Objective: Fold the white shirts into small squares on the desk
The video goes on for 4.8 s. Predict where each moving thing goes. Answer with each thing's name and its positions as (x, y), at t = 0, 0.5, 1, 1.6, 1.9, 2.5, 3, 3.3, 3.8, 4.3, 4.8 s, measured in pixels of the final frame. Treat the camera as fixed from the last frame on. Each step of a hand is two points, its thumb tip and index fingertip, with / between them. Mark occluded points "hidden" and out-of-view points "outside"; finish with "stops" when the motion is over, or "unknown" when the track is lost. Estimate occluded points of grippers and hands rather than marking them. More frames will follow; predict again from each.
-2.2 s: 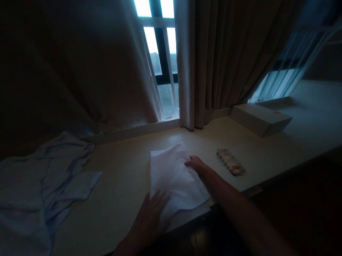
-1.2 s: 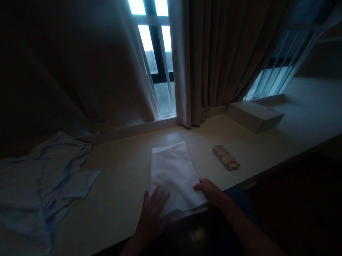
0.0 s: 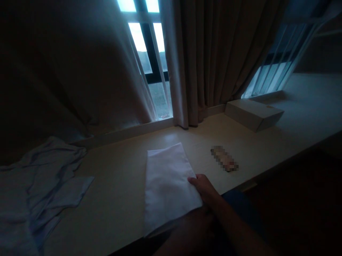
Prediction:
folded white shirt: (169, 185) (169, 185) (168, 186) (167, 188) (168, 189) (168, 190) (170, 186) (167, 179) (166, 178) (167, 177) (165, 179)
left hand: (223, 245)/(225, 235) (149, 154)/(150, 148) (147, 158)/(148, 157) (149, 159)/(146, 155) (157, 172)/(156, 163) (165, 188)/(164, 172) (167, 186)/(164, 170) (165, 180)/(163, 166) (170, 213)/(173, 191) (171, 213)/(174, 192) (164, 200)/(163, 183)
right hand: (188, 179)/(187, 182) (190, 181)/(189, 184) (190, 182)/(190, 183) (187, 186)/(186, 187) (188, 178)/(193, 183) (190, 173)/(190, 165) (188, 176)/(190, 171) (191, 176)/(190, 168) (193, 174)/(191, 168) (173, 190)/(174, 175) (175, 192)/(183, 173)

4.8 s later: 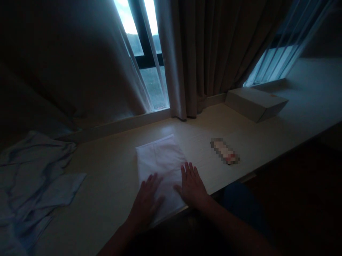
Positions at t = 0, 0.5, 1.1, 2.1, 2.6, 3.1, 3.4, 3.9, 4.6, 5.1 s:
folded white shirt: (162, 174) (164, 175) (165, 176) (164, 172) (163, 173) (164, 175) (166, 178) (164, 182) (165, 184) (168, 183)
left hand: (162, 195)/(161, 178) (147, 183)/(141, 172) (148, 183)/(143, 172) (175, 182)/(175, 167) (167, 206)/(167, 184) (166, 211)/(165, 188) (168, 220)/(168, 195) (158, 172)/(151, 160) (150, 159)/(143, 151) (135, 156)/(136, 153)
right hand: (174, 187)/(182, 167) (184, 163)/(187, 157) (185, 160)/(185, 160) (174, 183)/(178, 165) (172, 185)/(177, 165) (171, 187)/(176, 166) (170, 184)/(175, 164) (171, 184)/(176, 164) (174, 172)/(175, 161) (175, 144)/(176, 143)

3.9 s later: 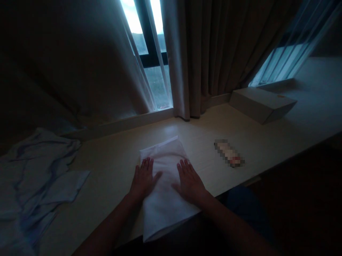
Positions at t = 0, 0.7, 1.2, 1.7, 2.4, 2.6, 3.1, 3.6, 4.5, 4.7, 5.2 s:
left hand: (161, 172)/(154, 160) (153, 158)/(146, 150) (138, 155)/(139, 152) (141, 156)/(141, 152) (151, 158)/(142, 152) (151, 158)/(141, 152) (152, 157)/(141, 153) (151, 155)/(140, 150) (161, 219)/(163, 192) (160, 227)/(165, 200) (160, 232)/(164, 202)
right hand: (173, 185)/(178, 164) (176, 173)/(178, 161) (179, 144)/(179, 143) (176, 143)/(176, 143) (174, 140)/(172, 140) (162, 148)/(165, 139) (162, 151)/(169, 140) (160, 151)/(169, 140) (160, 151)/(170, 139) (160, 152)/(170, 140) (167, 186)/(171, 165)

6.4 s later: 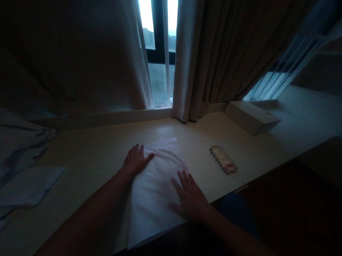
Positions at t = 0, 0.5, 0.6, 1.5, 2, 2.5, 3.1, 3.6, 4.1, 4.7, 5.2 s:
folded white shirt: (159, 187) (160, 188) (160, 188) (164, 183) (163, 183) (164, 181) (162, 187) (161, 189) (158, 186) stops
left hand: (153, 155)/(143, 146) (160, 166)/(157, 153) (161, 173)/(158, 158) unknown

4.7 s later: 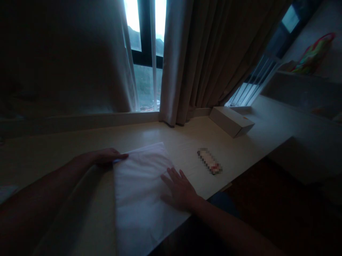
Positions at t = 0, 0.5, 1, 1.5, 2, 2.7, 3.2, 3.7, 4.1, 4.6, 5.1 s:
folded white shirt: (146, 197) (146, 197) (147, 198) (149, 199) (150, 202) (151, 209) (150, 218) (145, 232) outside (136, 189) (135, 188)
left hand: (128, 155)/(118, 163) (119, 160)/(114, 162) (119, 160)/(113, 163) (129, 220)/(136, 204) outside/(134, 240) outside outside outside/(99, 252) outside (148, 149)/(143, 140) outside/(65, 243)

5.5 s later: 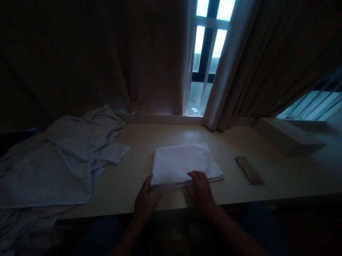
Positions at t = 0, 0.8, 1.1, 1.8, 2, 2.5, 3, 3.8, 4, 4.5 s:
left hand: (159, 189)/(151, 176) (165, 196)/(173, 190) (162, 190)/(166, 186) (158, 191)/(163, 188) (158, 192)/(164, 189) (158, 202)/(164, 195) (150, 196)/(152, 192) (158, 192)/(157, 189) (159, 196)/(158, 188) (156, 194)/(156, 185)
right hand: (190, 184)/(190, 175) (177, 179)/(170, 176) (175, 176)/(172, 173) (172, 190)/(170, 190) (173, 188)/(170, 186) (171, 192)/(169, 189) (173, 195)/(169, 192) (163, 195)/(162, 185) (165, 189)/(164, 186) (166, 192)/(163, 187)

